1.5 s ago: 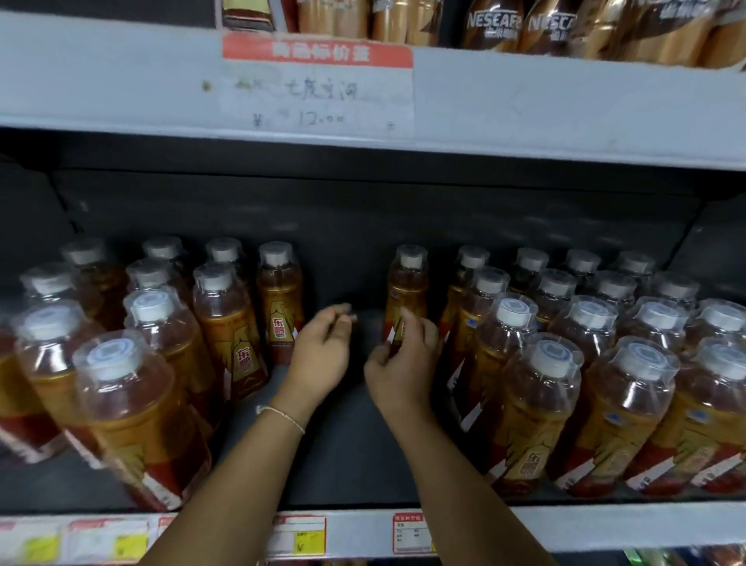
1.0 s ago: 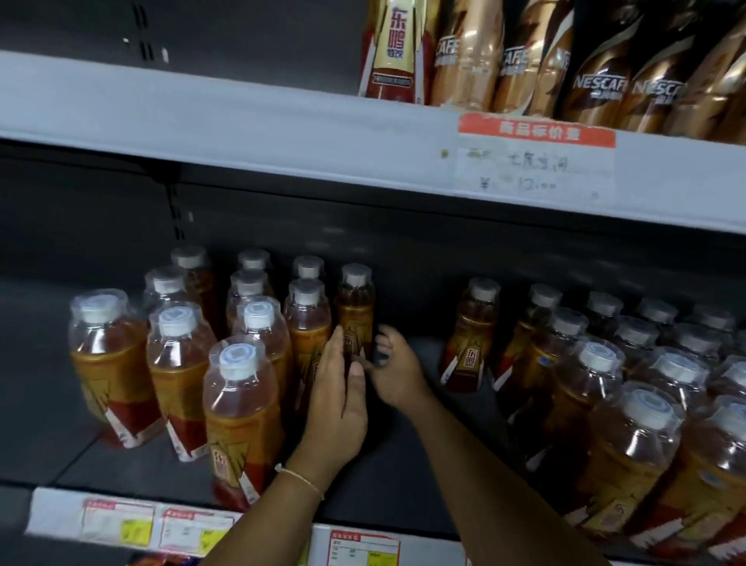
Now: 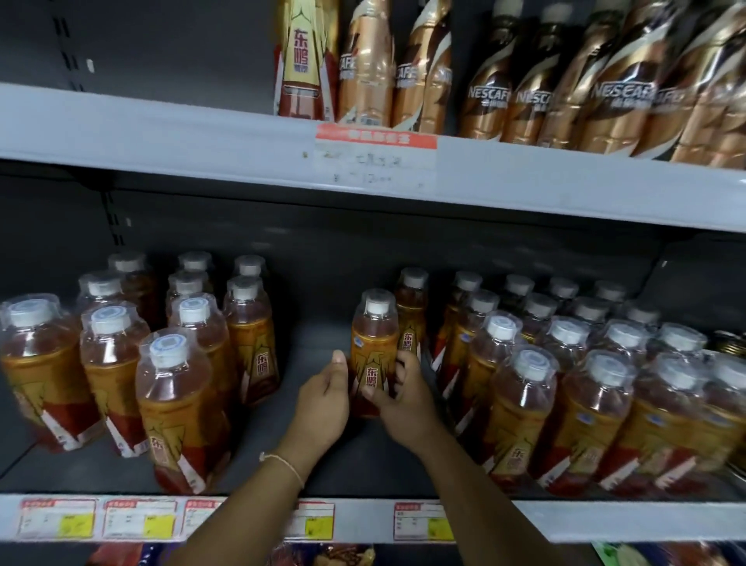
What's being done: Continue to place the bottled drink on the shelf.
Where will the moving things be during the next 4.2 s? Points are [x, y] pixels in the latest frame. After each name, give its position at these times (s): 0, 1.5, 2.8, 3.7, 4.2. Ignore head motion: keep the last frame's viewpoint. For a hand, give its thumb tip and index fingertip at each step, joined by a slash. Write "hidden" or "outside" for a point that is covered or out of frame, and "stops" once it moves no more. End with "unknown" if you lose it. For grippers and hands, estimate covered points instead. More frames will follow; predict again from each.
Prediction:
amber drink bottle with clear cap: [374, 352] [419, 346] [414, 330] stops
amber drink bottle with clear cap: [252, 341] [252, 341] [255, 336] [364, 378] [420, 382]
left hand: [339, 352]/[367, 374] [392, 350]/[411, 352] [260, 370]/[245, 342] [299, 383]/[347, 380] [360, 386]/[404, 385]
right hand: [367, 390]/[385, 351] [404, 412]/[431, 361] [244, 372]/[261, 345] [344, 422]/[361, 383] [400, 419]/[444, 375]

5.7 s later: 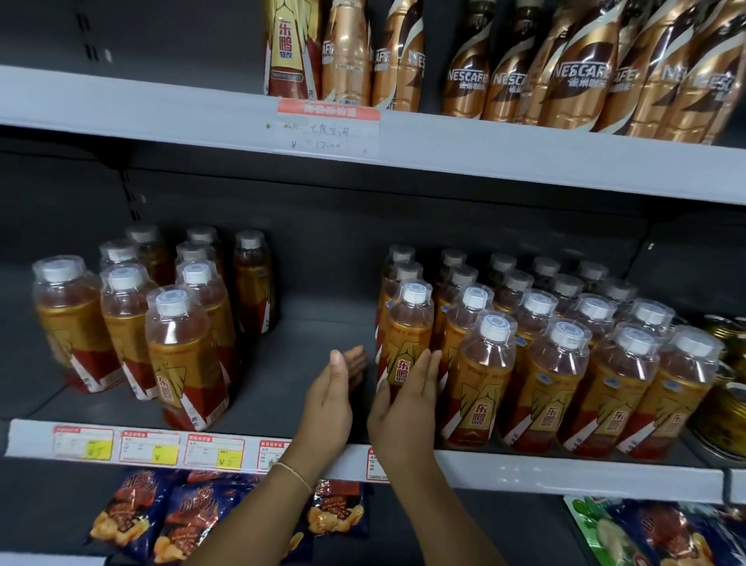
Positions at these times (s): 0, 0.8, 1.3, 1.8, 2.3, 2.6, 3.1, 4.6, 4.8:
amber drink bottle with clear cap: [406, 341] [397, 327] stops
amber drink bottle with clear cap: [186, 359] [188, 358] [233, 358] [362, 367] [403, 377] [409, 375] [410, 374] [420, 378] [420, 378]
amber drink bottle with clear cap: [213, 306] [213, 306] [213, 306] [213, 306] [213, 306] [213, 306] [213, 306] [205, 324] [203, 324]
left hand: [342, 353]/[369, 347] [111, 366]/[135, 370] [169, 375]/[212, 386] [313, 378]/[347, 385] [367, 397]/[392, 424] [380, 433]/[394, 399] [395, 429]/[394, 387] [177, 360]/[172, 330] [174, 363]/[176, 335]
right hand: [385, 378]/[433, 349] [169, 397]/[215, 351] [228, 401]/[256, 345] [362, 410]/[386, 356] [406, 419]/[427, 372] [407, 428]/[426, 394] [414, 425]/[430, 399] [196, 362]/[237, 319] [185, 363]/[219, 324]

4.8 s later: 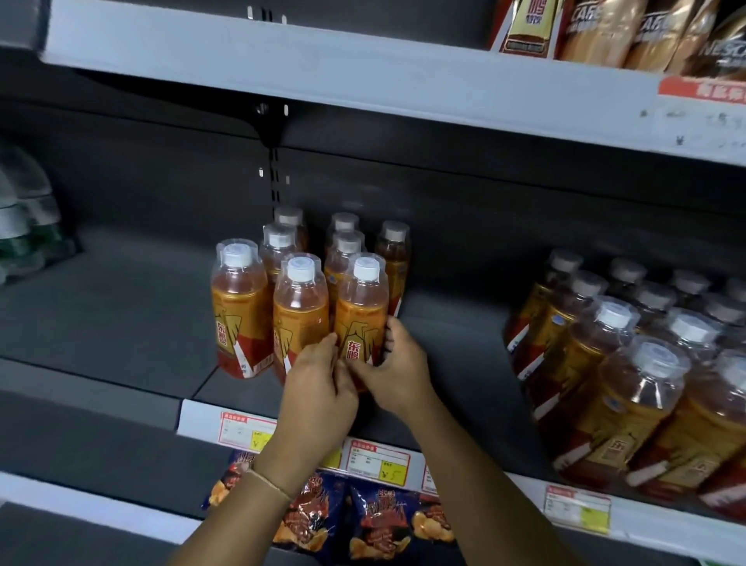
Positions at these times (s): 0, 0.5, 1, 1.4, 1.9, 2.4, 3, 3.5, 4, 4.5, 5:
amber drink bottle with clear cap: [360, 321] [429, 322] [465, 306] [468, 297] [477, 293] [487, 293] [486, 291] [490, 264] stops
amber drink bottle with clear cap: [393, 268] [393, 268] [393, 268] [393, 268] [393, 268] [393, 268] [393, 268] [393, 268] [391, 275] [392, 275] [421, 308]
left hand: [338, 361]/[334, 330] [401, 322]/[400, 306] [438, 288]/[459, 318] [436, 281]/[468, 301] [446, 284]/[462, 297] [460, 289]/[479, 301] [457, 294]/[467, 310] [378, 318]/[379, 299] [373, 316]/[368, 290] [372, 315]/[368, 291] [376, 317]/[389, 310]
right hand: [339, 359]/[365, 320] [410, 356]/[430, 319] [443, 333]/[469, 311] [453, 327]/[481, 300] [470, 336]/[484, 317] [462, 337]/[492, 316] [473, 336]/[505, 304] [388, 304]/[416, 280] [379, 311]/[394, 296] [380, 303]/[390, 285] [400, 333]/[427, 314]

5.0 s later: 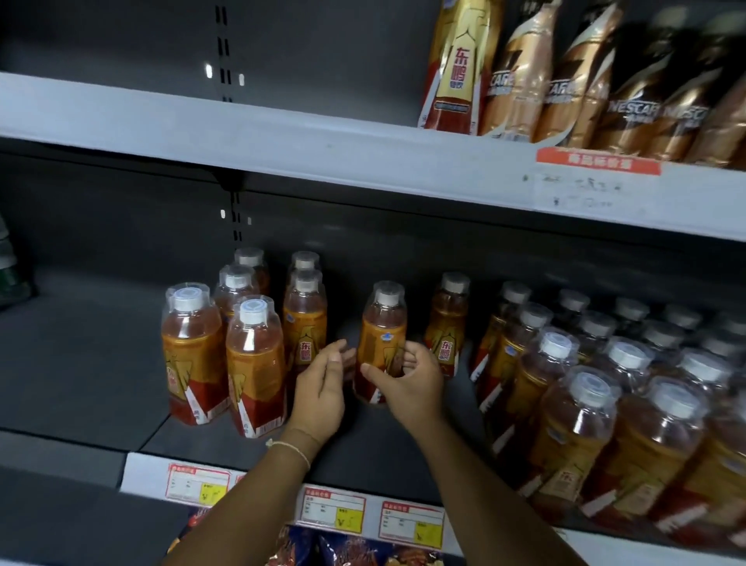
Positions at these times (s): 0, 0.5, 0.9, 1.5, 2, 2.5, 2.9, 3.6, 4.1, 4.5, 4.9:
amber drink bottle with clear cap: [381, 343] [426, 355] [449, 353] [455, 350] [455, 348] [459, 314] stops
amber drink bottle with clear cap: [305, 327] [305, 327] [305, 327] [305, 327] [305, 327] [305, 327] [308, 323] [386, 367] [456, 387] [466, 386] [468, 384]
left hand: [337, 354]/[352, 346] [372, 346]/[405, 356] [410, 348]/[436, 358] [430, 346]/[440, 350] [436, 344]/[454, 347] [335, 345]/[327, 315] [313, 359]/[296, 320] [356, 366]/[372, 359] [422, 392]/[445, 382] [431, 393]/[448, 391] [433, 396]/[449, 386]
right hand: [363, 369]/[389, 348] [414, 379]/[442, 358] [436, 380]/[468, 362] [450, 385]/[474, 367] [446, 396]/[476, 364] [345, 362]/[353, 342] [294, 340]/[307, 329] [375, 407]/[389, 369] [444, 423]/[477, 379] [451, 418]/[491, 392] [452, 420]/[490, 393]

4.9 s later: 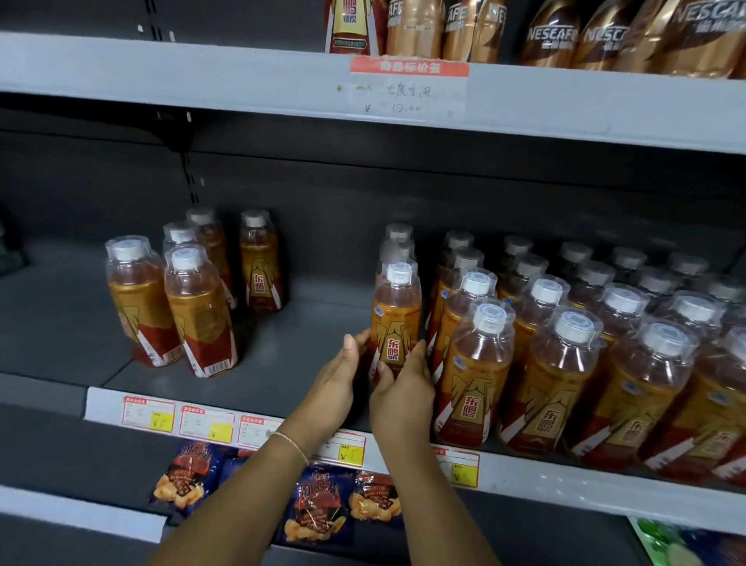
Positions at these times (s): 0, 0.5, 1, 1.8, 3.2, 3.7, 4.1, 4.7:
amber drink bottle with clear cap: [394, 324] [385, 309] stops
amber drink bottle with clear cap: [200, 312] [200, 312] [200, 312] [215, 322] [401, 360] [399, 360] [397, 361] [409, 363]
left hand: [353, 333]/[379, 328] [340, 338]/[365, 337] [175, 333]/[181, 319] [164, 340]/[174, 331] [366, 385]/[381, 384] [366, 385]/[380, 385] [358, 382]/[374, 378] [261, 303]/[274, 288]
right hand: [386, 361]/[426, 337] [380, 366]/[428, 332] [268, 356]/[284, 323] [199, 362]/[218, 322] [400, 400]/[418, 376] [394, 406]/[418, 375] [402, 409]/[428, 379] [307, 339]/[315, 315]

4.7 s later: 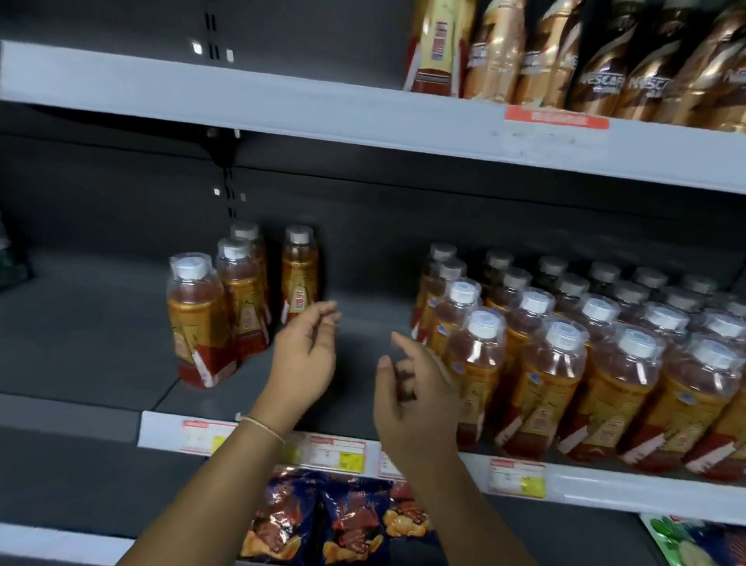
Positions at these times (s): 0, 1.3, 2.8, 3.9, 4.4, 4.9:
amber drink bottle with clear cap: [300, 275] [315, 280] [376, 281] [366, 284] stops
amber drink bottle with clear cap: [200, 321] [200, 321] [200, 321] [206, 328] [292, 325] [367, 312]
left hand: [326, 321]/[337, 306] [282, 336]/[276, 291] [338, 294]/[347, 293] [165, 324]/[183, 361] [259, 323]/[272, 356] [339, 313]/[342, 346]
right hand: [388, 357]/[392, 333] [297, 312]/[320, 298] [368, 299]/[397, 284] [184, 367]/[221, 323] [286, 364]/[301, 322] [359, 345]/[387, 308]

